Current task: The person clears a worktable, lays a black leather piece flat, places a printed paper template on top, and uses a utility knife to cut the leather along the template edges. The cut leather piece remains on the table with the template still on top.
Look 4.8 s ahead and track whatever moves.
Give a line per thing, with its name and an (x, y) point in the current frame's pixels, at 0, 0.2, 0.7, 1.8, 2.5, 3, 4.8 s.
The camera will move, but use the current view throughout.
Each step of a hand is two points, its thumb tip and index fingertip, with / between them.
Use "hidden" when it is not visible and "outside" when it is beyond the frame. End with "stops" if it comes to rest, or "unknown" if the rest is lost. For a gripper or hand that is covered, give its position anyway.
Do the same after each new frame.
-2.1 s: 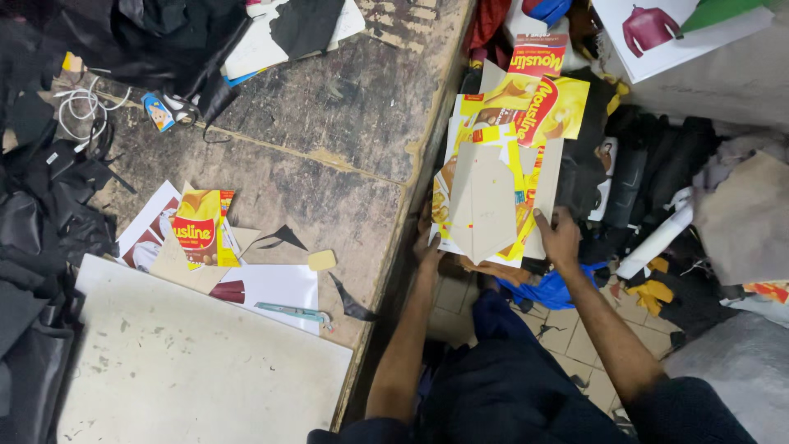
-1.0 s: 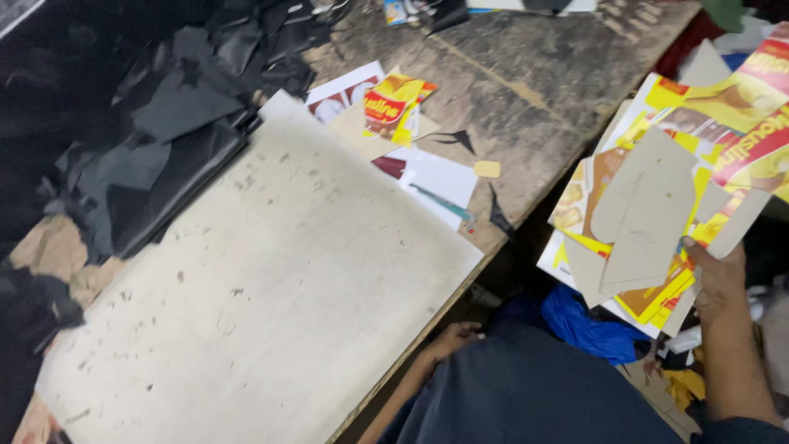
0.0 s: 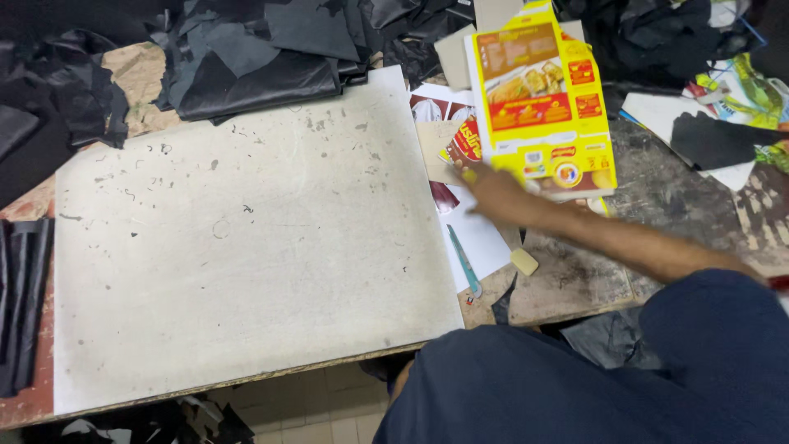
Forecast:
stack of cardboard templates: (533, 109) (525, 131) stops
yellow printed cardboard template: (542, 109) (530, 128) stops
black leather piece: hidden hidden hidden hidden hidden outside (425, 243)
left hand: (422, 342)/(416, 340) (414, 348)/(410, 347) (360, 370)/(344, 367) (233, 359)/(227, 337) (43, 310)/(28, 303) outside (269, 292)/(286, 287)
right hand: (467, 215)/(449, 163) (437, 309)/(422, 293) (536, 269)/(527, 259) (301, 358)/(300, 344) (256, 324)/(252, 318) (256, 325)/(253, 317) (498, 146)/(533, 109)

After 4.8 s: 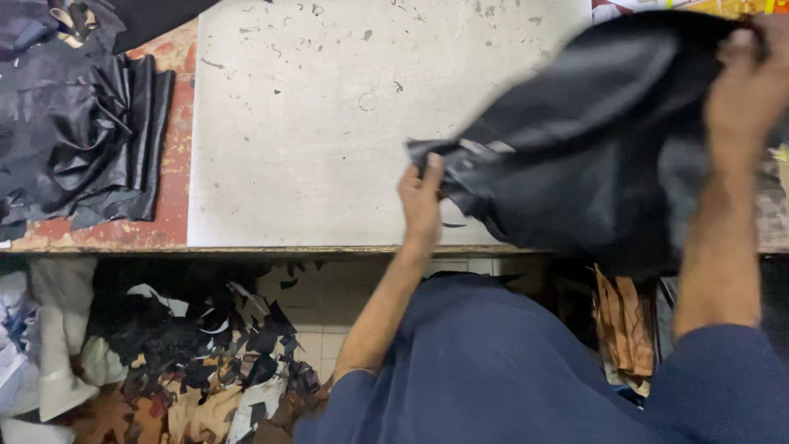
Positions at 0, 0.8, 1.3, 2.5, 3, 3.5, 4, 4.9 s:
black leather piece: (604, 142) (427, 136) (431, 140) (433, 133) (427, 135) (432, 134) (432, 141) (427, 137)
left hand: (435, 159)/(446, 161) (307, 214)/(277, 207) (470, 159)/(456, 117) (340, 140)/(324, 141) (332, 156)/(311, 154) (325, 160)/(317, 169) (314, 165)/(306, 175) (405, 152)/(401, 115)
right hand: (702, 59)/(774, 15) (530, 210)/(553, 194) (551, 209)/(577, 182) (399, 196)/(396, 161) (440, 139)/(450, 105) (435, 145)/(449, 113) (451, 146)/(466, 114) (360, 177)/(367, 144)

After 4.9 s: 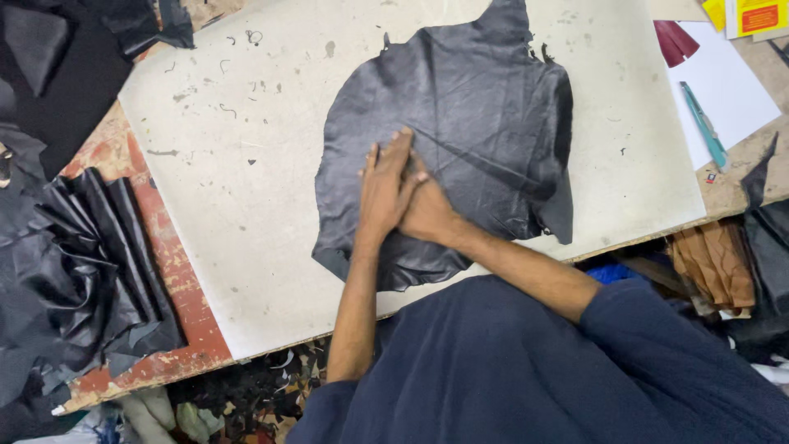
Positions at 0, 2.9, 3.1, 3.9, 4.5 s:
left hand: (426, 174)/(405, 131) (341, 235)/(302, 235) stops

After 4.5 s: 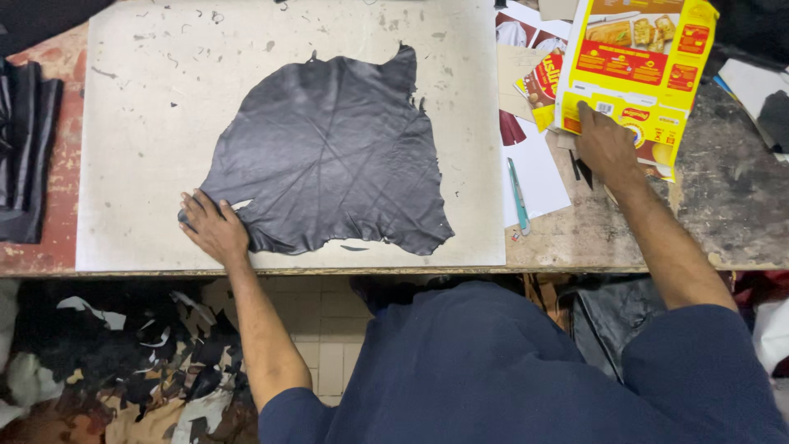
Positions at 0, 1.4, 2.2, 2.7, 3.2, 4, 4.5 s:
yellow printed cardboard template: (635, 68) (344, 157) (305, 158) (340, 164) (338, 169) stops
left hand: (223, 197)/(190, 184) (214, 185)/(210, 173) (214, 197)/(217, 188) stops
right hand: (587, 126)/(583, 105) (429, 125)/(434, 107) (374, 223)/(363, 199) (423, 212)/(438, 191) (416, 221)/(436, 193) (419, 221)/(438, 186) (422, 217)/(442, 183)

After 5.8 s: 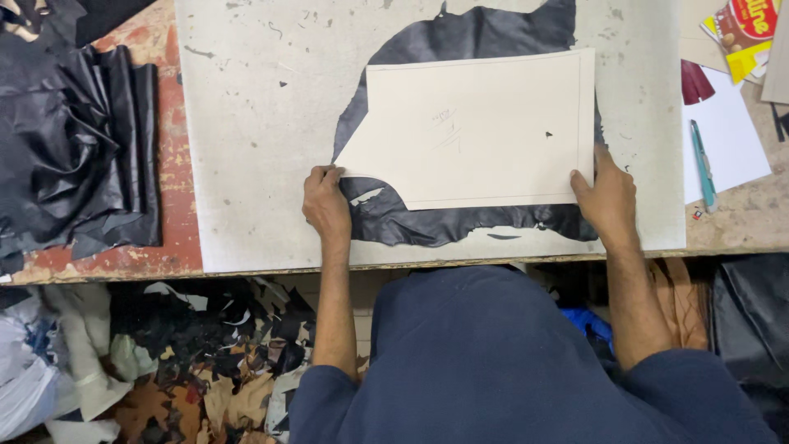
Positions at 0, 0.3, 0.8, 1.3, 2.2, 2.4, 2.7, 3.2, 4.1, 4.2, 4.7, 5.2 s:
yellow printed cardboard template: (475, 130) (474, 130) (482, 115) (452, 102) (466, 128) (468, 122) (469, 117) (463, 124) (422, 124) (431, 122) (464, 129) (471, 129)
left hand: (334, 179)/(338, 171) (335, 178)/(333, 165) (462, 179)/(476, 132) (421, 146)/(412, 134) (349, 161)/(339, 146) (351, 158)/(339, 144) (387, 164)/(356, 144) (384, 170)/(355, 148) (424, 174)/(386, 120) (428, 176)/(387, 120) (427, 176)/(391, 118) (399, 163)/(364, 135)
right hand: (574, 174)/(595, 148) (575, 174)/(598, 141) (607, 158)/(595, 130) (569, 196)/(592, 132) (572, 192)/(584, 153) (569, 184)/(579, 149) (569, 171)/(578, 139) (562, 189)/(575, 159) (502, 239)/(478, 214) (516, 231)/(492, 203) (571, 198)/(580, 165) (575, 196)/(581, 164)

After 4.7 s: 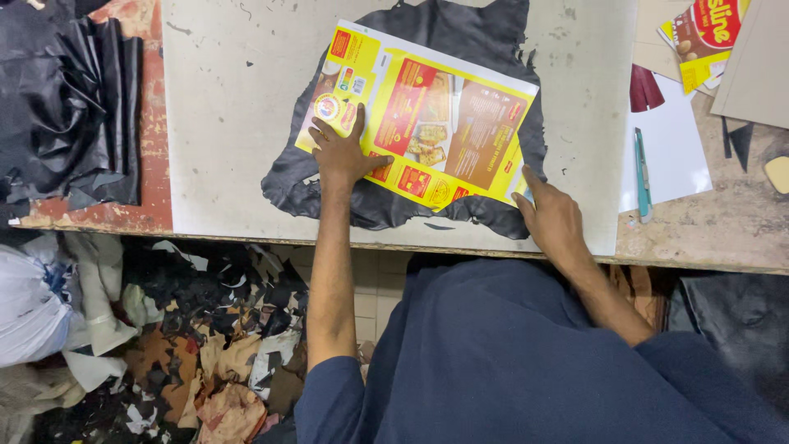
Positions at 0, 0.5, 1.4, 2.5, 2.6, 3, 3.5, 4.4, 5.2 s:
yellow printed cardboard template: (422, 120) (426, 121) (438, 137) (434, 148) (434, 147) (438, 152) (439, 154) (441, 149) (434, 128)
black leather piece: (419, 121) (419, 121) (429, 118) (431, 132) (430, 132) (428, 128) (426, 129) (421, 132) (422, 120)
left hand: (390, 163)/(357, 104) (360, 147)/(327, 118) (346, 57)/(324, 50) (350, 42)/(344, 49) (350, 40)/(344, 47) (351, 30)/(346, 36) (349, 35)/(346, 40) (351, 30)/(342, 34) (322, 157)/(322, 135)
right hand: (515, 197)/(528, 165) (519, 195)/(530, 165) (407, 156)/(417, 106) (411, 169)/(422, 121) (417, 167)/(428, 121) (528, 96)/(542, 91) (531, 98)/(549, 97) (537, 100)/(552, 96) (536, 197)/(553, 170)

